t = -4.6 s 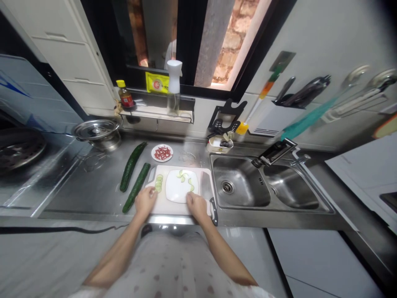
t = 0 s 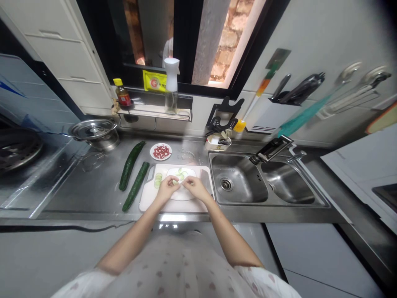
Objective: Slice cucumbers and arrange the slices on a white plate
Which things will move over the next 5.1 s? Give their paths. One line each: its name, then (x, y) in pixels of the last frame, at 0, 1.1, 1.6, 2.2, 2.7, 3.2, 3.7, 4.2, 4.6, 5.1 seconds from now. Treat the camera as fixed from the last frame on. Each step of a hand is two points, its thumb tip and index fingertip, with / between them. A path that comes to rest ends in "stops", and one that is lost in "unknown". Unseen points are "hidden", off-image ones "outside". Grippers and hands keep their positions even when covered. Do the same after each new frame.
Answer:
thin cucumber slice: (180, 182) (190, 178) stops
left hand: (180, 185)/(178, 181) (186, 183)/(187, 182) (186, 181)/(186, 182) (187, 186)/(191, 184) stops
right hand: (184, 183)/(183, 185) (194, 180)/(195, 181) (193, 180)/(194, 180) (196, 178)/(197, 177) stops

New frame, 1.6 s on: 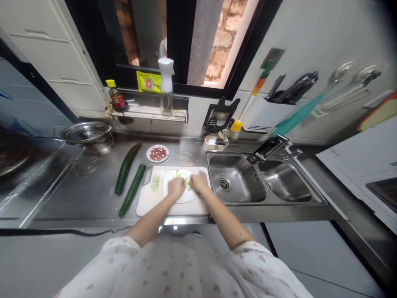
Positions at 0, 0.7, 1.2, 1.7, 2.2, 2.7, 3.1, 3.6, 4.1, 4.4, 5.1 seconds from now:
left hand: (184, 183)/(184, 184) (185, 188)/(189, 186) (186, 188)/(188, 187) (186, 188)/(188, 187) (186, 187)/(188, 186) (187, 187)/(188, 187) (188, 185)/(187, 187) (186, 187)/(188, 187) (185, 188)/(188, 187) (183, 188)/(186, 187) (154, 191)/(153, 188)

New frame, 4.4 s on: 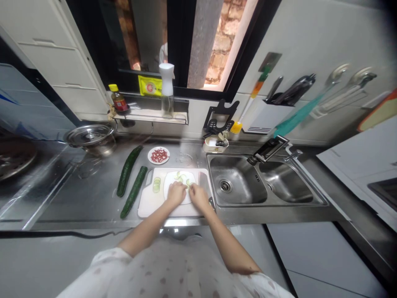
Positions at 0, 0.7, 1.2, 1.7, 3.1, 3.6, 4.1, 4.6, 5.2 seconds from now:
thin cucumber slice: hidden (155, 189) (156, 188) (156, 186) (179, 183) (178, 183) (177, 178) stops
left hand: (184, 190)/(186, 189) (155, 192)/(154, 189) (155, 190)/(152, 188) (156, 187)/(154, 188) (174, 181)/(177, 186) (178, 181)/(176, 177) (178, 182)/(175, 172) stops
right hand: (192, 189)/(191, 189) (188, 194)/(187, 195) (188, 194)/(187, 195) (188, 195)/(187, 196) (183, 182)/(179, 182) (182, 184)/(177, 183) (181, 183)/(178, 183) (180, 182)/(179, 185) (181, 182)/(180, 187)

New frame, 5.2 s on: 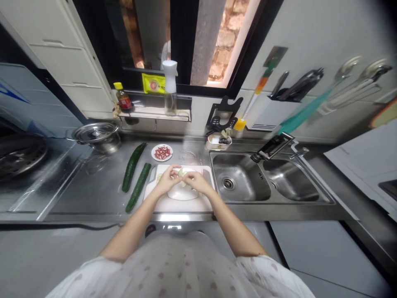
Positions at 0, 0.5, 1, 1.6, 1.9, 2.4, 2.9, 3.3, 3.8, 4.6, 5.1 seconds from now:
thin cucumber slice: (181, 174) (182, 178) (183, 187) (181, 190) stops
left hand: (183, 177)/(181, 168) (182, 180)/(182, 173) (178, 187)/(182, 183) (178, 190)/(181, 187) stops
right hand: (184, 178)/(183, 182) (185, 182)/(185, 186) (186, 190)/(184, 192) (185, 193)/(183, 193) stops

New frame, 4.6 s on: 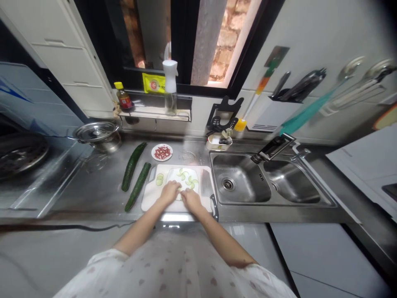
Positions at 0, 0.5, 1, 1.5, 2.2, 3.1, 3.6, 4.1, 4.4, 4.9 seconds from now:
thin cucumber slice: hidden hidden (159, 179) (160, 179) (160, 180) (174, 175) (174, 169) (178, 169) (175, 170) (179, 175)
left hand: (178, 190)/(181, 188) (178, 190)/(181, 188) (162, 186)/(163, 183) (160, 182)/(156, 181) (158, 181)/(158, 180) (170, 175)/(165, 166) (169, 164)/(176, 169) (176, 170)/(172, 161) (176, 173)/(173, 164) (177, 179)/(174, 173)
right hand: (182, 194)/(182, 195) (182, 194)/(182, 195) (185, 192)/(182, 190) (188, 190)/(184, 190) (188, 191)/(184, 192) (174, 171)/(174, 173) (176, 163)/(177, 166) (180, 166)/(180, 168) (181, 168)/(181, 170) (184, 173)/(184, 175)

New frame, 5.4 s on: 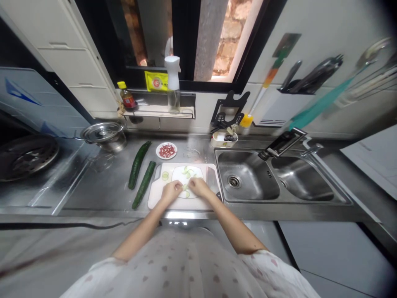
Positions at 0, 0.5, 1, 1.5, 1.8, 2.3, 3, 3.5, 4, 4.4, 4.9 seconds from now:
left hand: (180, 189)/(182, 187) (181, 191)/(183, 189) (182, 191)/(182, 189) (182, 192)/(184, 191) stops

